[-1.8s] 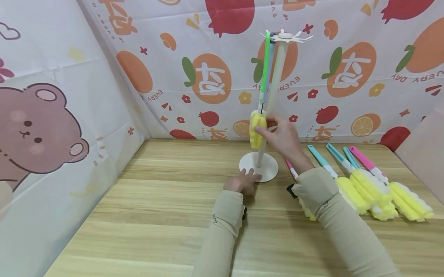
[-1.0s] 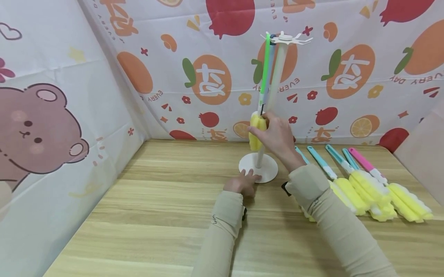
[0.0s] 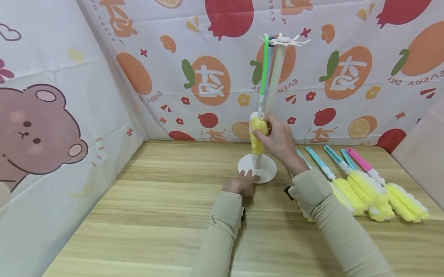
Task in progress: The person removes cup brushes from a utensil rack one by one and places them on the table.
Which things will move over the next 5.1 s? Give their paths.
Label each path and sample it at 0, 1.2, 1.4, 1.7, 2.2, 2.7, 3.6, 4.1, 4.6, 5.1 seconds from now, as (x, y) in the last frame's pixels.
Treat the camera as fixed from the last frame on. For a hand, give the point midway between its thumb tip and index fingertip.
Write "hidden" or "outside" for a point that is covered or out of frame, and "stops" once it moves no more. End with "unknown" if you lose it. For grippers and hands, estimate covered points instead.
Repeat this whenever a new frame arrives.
green-handled yellow sponge brush: (262, 98) (261, 96) (260, 96) (261, 96) (262, 96) (260, 98) (269, 108) (279, 108) (284, 107) (295, 105)
right hand: (247, 128) (248, 124) (248, 123) (249, 124) (250, 124) (251, 124) (257, 132) (265, 132) (270, 131) (280, 130)

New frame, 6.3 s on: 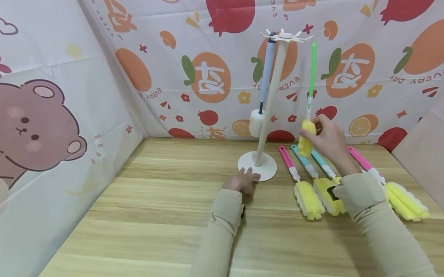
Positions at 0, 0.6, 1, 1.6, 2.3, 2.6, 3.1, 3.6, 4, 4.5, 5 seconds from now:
green-handled yellow sponge brush: (310, 102) (314, 104) (316, 106) (324, 108) (324, 116) (325, 121) (326, 129) (324, 136) (324, 143) (323, 153) (320, 168)
right hand: (295, 128) (301, 130) (303, 132) (311, 134) (316, 140) (318, 144) (320, 151) (319, 159) (321, 165) (321, 171) (318, 176)

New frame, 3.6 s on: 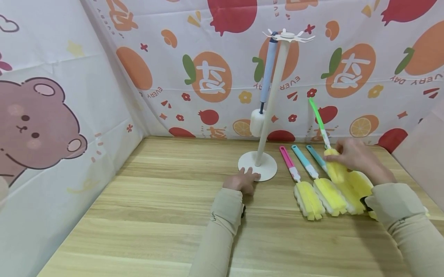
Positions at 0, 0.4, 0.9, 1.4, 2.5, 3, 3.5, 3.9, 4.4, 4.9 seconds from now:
green-handled yellow sponge brush: (325, 136) (324, 143) (324, 153) (320, 168) stops
right hand: (320, 159) (321, 165) (322, 171) (319, 176) (318, 184) (318, 181) (318, 157) (318, 131) (315, 118) (306, 111)

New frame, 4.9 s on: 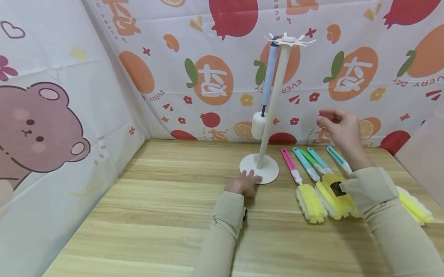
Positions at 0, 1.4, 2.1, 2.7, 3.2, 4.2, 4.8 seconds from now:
blue-handled white sponge brush: (266, 92) (266, 92) (266, 92) (266, 92) (266, 92) (268, 91) (275, 91)
right hand: (308, 114) (284, 100) (274, 92) (268, 89) (267, 82) (258, 96) (262, 99)

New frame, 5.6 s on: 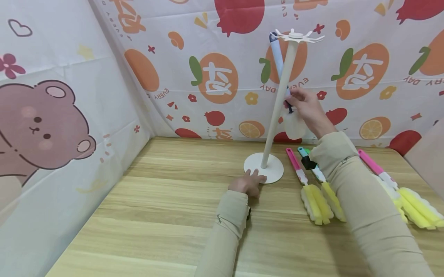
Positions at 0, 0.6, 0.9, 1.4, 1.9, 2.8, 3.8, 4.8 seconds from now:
blue-handled white sponge brush: (286, 89) (297, 92) (300, 94) (309, 99) (308, 105) (313, 109) (315, 120) (315, 134)
right hand: (274, 94) (286, 98) (289, 99) (298, 103) (297, 108) (302, 116) (304, 124) (302, 137)

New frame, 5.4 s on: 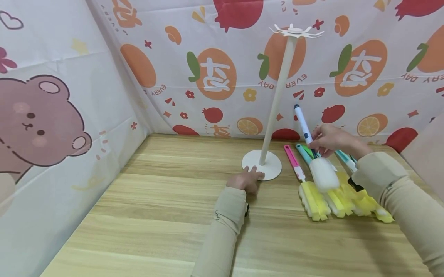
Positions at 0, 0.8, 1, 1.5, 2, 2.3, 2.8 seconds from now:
blue-handled white sponge brush: (311, 144) (308, 154) (308, 156) (308, 161) (309, 170) stops
right hand: (297, 145) (296, 156) (295, 157) (296, 162) (296, 166) (298, 166) unknown

